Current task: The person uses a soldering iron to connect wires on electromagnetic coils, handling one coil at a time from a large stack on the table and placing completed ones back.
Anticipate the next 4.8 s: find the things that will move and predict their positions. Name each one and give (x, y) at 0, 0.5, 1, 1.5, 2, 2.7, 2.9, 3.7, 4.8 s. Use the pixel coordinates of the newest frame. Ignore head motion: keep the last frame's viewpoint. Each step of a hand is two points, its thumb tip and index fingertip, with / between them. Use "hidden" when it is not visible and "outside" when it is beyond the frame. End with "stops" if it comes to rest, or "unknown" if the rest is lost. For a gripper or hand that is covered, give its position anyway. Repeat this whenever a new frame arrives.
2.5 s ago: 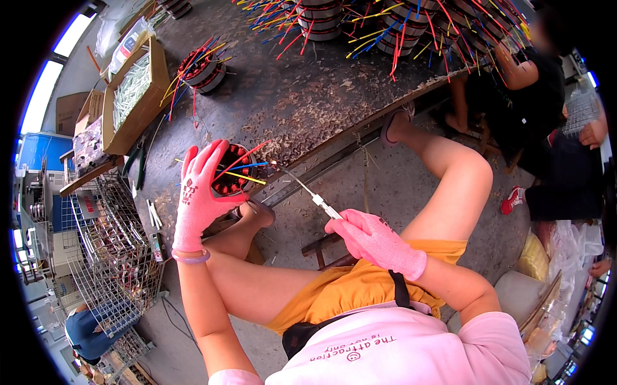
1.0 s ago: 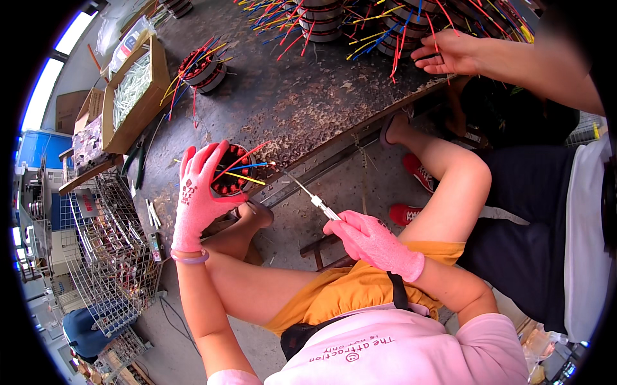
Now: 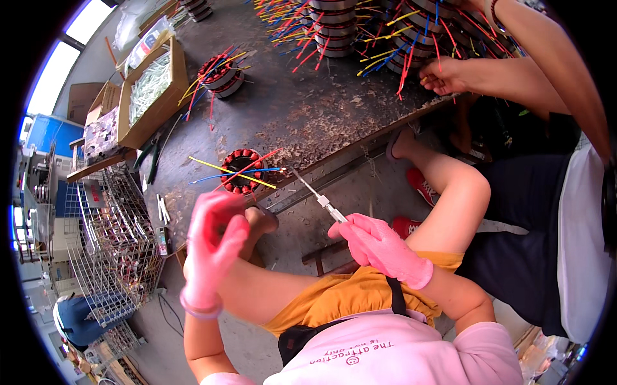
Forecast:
soldering torch with thin metal nozzle: (324, 201) (306, 220) (307, 222) (307, 222) (310, 218) (330, 202) (327, 204) stops
left hand: (245, 225)/(236, 193) (289, 219)/(313, 210) (288, 221)/(310, 213) (288, 221)/(311, 215) (291, 220)/(318, 212) (245, 202)/(241, 151) (244, 204)/(243, 154) (242, 201)/(239, 154) (242, 203)/(238, 155)
right hand: (344, 229)/(336, 240) (332, 246)/(321, 261) (333, 245)/(320, 264) (333, 248)/(321, 264) (334, 242)/(322, 258) (347, 223)/(337, 231) (344, 228)/(338, 238) stops

